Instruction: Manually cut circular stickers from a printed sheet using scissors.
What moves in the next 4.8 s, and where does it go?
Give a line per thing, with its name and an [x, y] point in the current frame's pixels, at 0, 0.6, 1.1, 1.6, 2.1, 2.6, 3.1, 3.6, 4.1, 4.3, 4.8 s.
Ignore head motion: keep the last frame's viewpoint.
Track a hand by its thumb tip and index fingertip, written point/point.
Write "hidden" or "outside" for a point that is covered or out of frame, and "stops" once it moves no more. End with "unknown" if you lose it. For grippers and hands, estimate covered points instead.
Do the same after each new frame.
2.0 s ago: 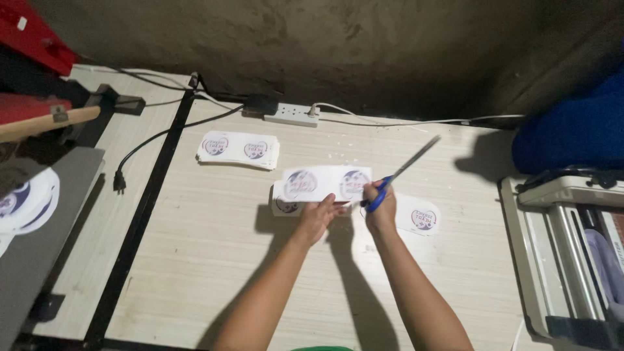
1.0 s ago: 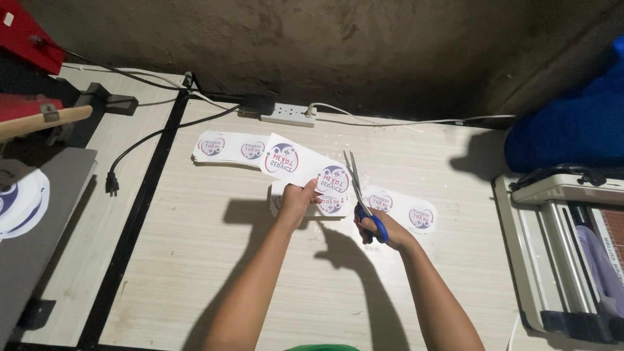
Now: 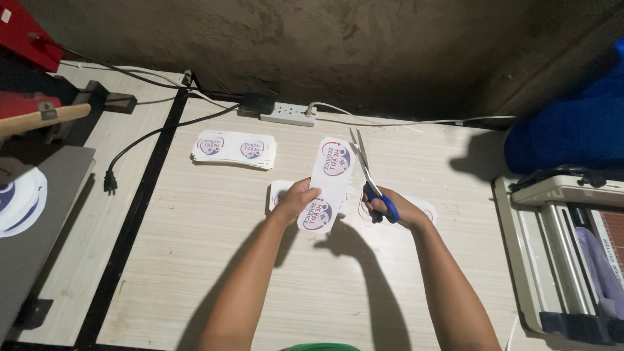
blue-handled scissors: [369, 179] [368, 182] [378, 173] [443, 193] [445, 209] [444, 211] [392, 200] [379, 203] [380, 192] [368, 200] [364, 200]
white sheet with two round logos: [327, 184] [327, 187] [334, 202] [391, 186] [399, 207] stops
white sheet with two round logos: [307, 198] [307, 198] [307, 198] [307, 198] [307, 198] [310, 196] [313, 190] [336, 202] [327, 197] [316, 187] [313, 183]
left hand: [320, 191]/[327, 186] [321, 192]/[329, 187] [326, 205]/[334, 196] [320, 207]/[316, 194] [311, 215]/[313, 202] [310, 206]/[308, 206] [315, 187]/[320, 184] [331, 218]/[330, 207] [333, 205]/[336, 206] [322, 194]/[325, 199] [316, 191]/[319, 192]
right hand: [373, 202]/[366, 203] [370, 204]/[365, 204] [365, 191]/[369, 185] [421, 195]/[425, 197] [425, 218]/[431, 220] [421, 221]/[437, 225] [375, 207]/[378, 210] [361, 212]/[363, 213] [361, 204]/[367, 205] [361, 217]/[360, 215] [372, 223]/[361, 223]

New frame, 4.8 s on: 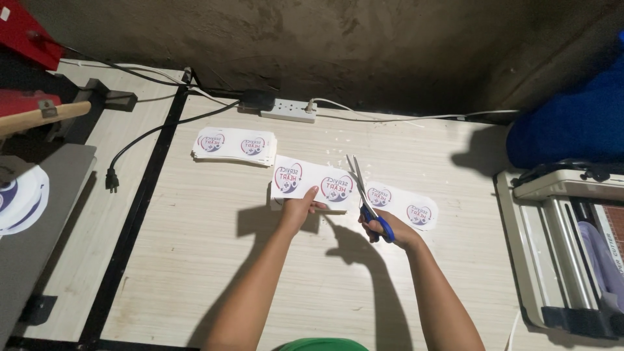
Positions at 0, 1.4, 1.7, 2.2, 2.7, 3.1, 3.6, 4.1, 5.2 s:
blue-handled scissors: [364, 199] [363, 192] [363, 193] [375, 171] [373, 173] [360, 194] [360, 195] [362, 194] [369, 184]
white sheet with two round logos: [312, 182] [323, 198] [323, 199] [330, 218] [314, 176] [303, 166] [303, 165] [309, 169] [326, 193]
left hand: [316, 189]/[319, 191] [317, 189]/[320, 191] [318, 191]/[319, 193] [329, 206]/[333, 208] [323, 184]/[329, 184] [310, 177]/[318, 180] [310, 177]/[318, 181] [306, 177]/[312, 186] [321, 193]/[327, 196]
right hand: [372, 222]/[361, 222] [365, 211]/[362, 212] [363, 211]/[362, 213] [362, 194]/[366, 192] [354, 186]/[358, 186] [364, 214]/[354, 212] [363, 218]/[356, 214] [366, 218]/[360, 217] [370, 207]/[367, 205]

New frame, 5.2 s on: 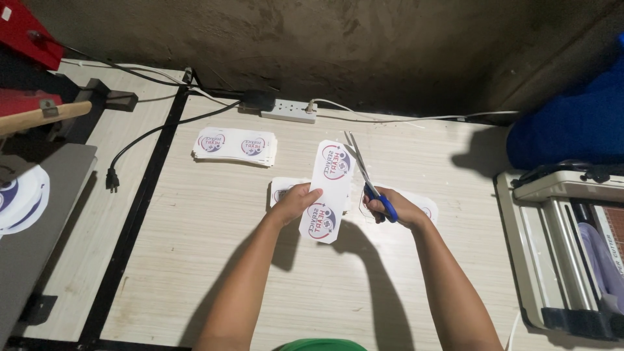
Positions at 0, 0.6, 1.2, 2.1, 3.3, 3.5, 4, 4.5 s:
blue-handled scissors: [369, 181] [374, 169] [450, 199] [431, 202] [362, 227] [367, 225] [360, 224] [366, 211]
white sheet with two round logos: [327, 191] [338, 218] [400, 199] [399, 205] stops
left hand: [321, 191]/[327, 194] [337, 215]/[335, 215] [321, 210]/[318, 191] [301, 206]/[306, 203] [298, 207]/[301, 201] [299, 208]/[302, 201] [297, 208]/[303, 202] [300, 209]/[309, 199]
right hand: [369, 204]/[366, 203] [362, 194]/[370, 188] [428, 205]/[432, 208] [413, 208]/[423, 212] [355, 243]/[363, 250] [359, 236]/[364, 245] [350, 237]/[355, 246] [353, 222]/[353, 232]

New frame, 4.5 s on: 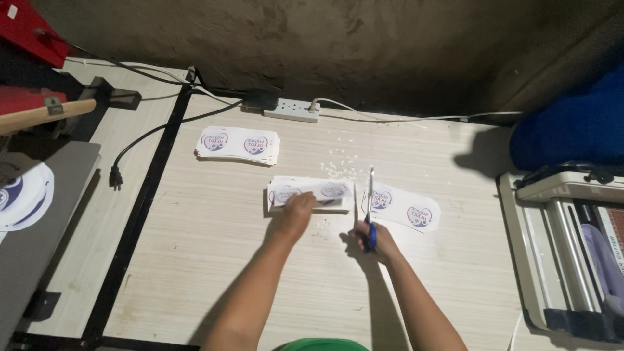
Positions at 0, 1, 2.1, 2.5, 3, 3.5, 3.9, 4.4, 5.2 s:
blue-handled scissors: [370, 213] [398, 170] [374, 207] [374, 206] [373, 209] [374, 199] [373, 199] [385, 181] [373, 203]
white sheet with two round logos: [309, 193] [345, 180] [320, 170] [322, 169] [330, 184] [334, 204] [333, 205] [338, 221] [316, 175]
left hand: [303, 210]/[312, 200] [339, 184]/[346, 190] [321, 177]/[324, 179] [322, 176]/[326, 178] [324, 187]/[327, 181] [328, 202]/[329, 193] [327, 203]/[329, 194] [327, 209]/[335, 212] [319, 184]/[322, 188]
right hand: [357, 223]/[356, 233] [376, 182]/[381, 181] [380, 228]/[367, 230] [378, 227]/[368, 230] [380, 231]/[367, 232] [382, 221]/[372, 223] [378, 223]/[374, 225] [368, 206]/[373, 206] [370, 218]/[366, 224]

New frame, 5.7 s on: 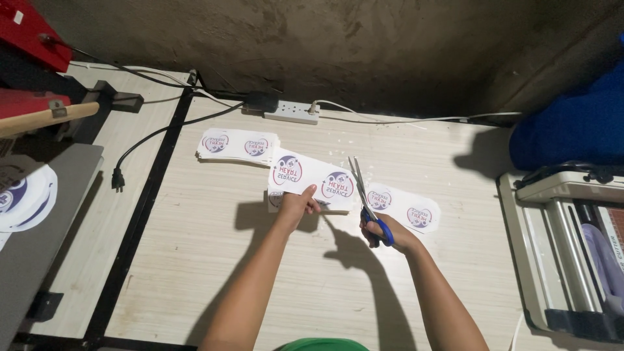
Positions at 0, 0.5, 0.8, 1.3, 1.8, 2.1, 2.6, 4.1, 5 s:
blue-handled scissors: [365, 203] [363, 203] [361, 208] [364, 197] [367, 194] [368, 197] [378, 178] [433, 204] [358, 180]
white sheet with two round logos: [313, 178] [311, 178] [302, 171] [330, 197] [332, 206] [330, 208] [340, 233] [401, 206] [401, 206]
left hand: [315, 187]/[316, 191] [313, 186]/[315, 189] [301, 178]/[303, 182] [323, 199]/[326, 201] [326, 205]/[325, 209] [324, 207]/[325, 210] [336, 228]/[337, 227] [305, 209]/[315, 198] [304, 206]/[311, 200]
right hand: [369, 224]/[364, 229] [368, 224]/[364, 229] [364, 230]/[369, 234] [368, 219]/[363, 221] [371, 216]/[369, 219] [373, 220]/[376, 223] [364, 200]/[371, 194] [420, 215]/[427, 212] [344, 193]/[347, 195]

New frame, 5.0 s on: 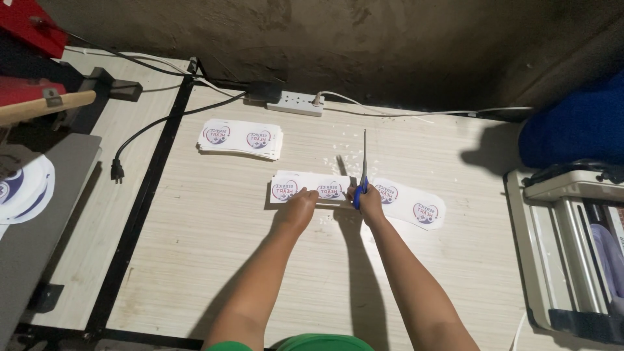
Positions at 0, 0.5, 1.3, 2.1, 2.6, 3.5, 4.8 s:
blue-handled scissors: [364, 175] [366, 182] [382, 182] [377, 207] [368, 211] [371, 212] [380, 197]
white sheet with two round logos: [309, 188] [315, 185] [342, 166] [315, 178] [315, 180] [318, 174] [335, 198]
left hand: [308, 201]/[315, 195] [319, 199]/[327, 193] [328, 212]/[326, 194] [324, 185]/[326, 183] [324, 185]/[326, 182] [315, 180]/[319, 178] [328, 191]/[332, 189]
right hand: [349, 188]/[351, 190] [349, 191]/[352, 196] [369, 184]/[372, 186] [377, 225]/[368, 224] [373, 234]/[366, 234] [371, 234]/[371, 236] [383, 220]/[380, 221]

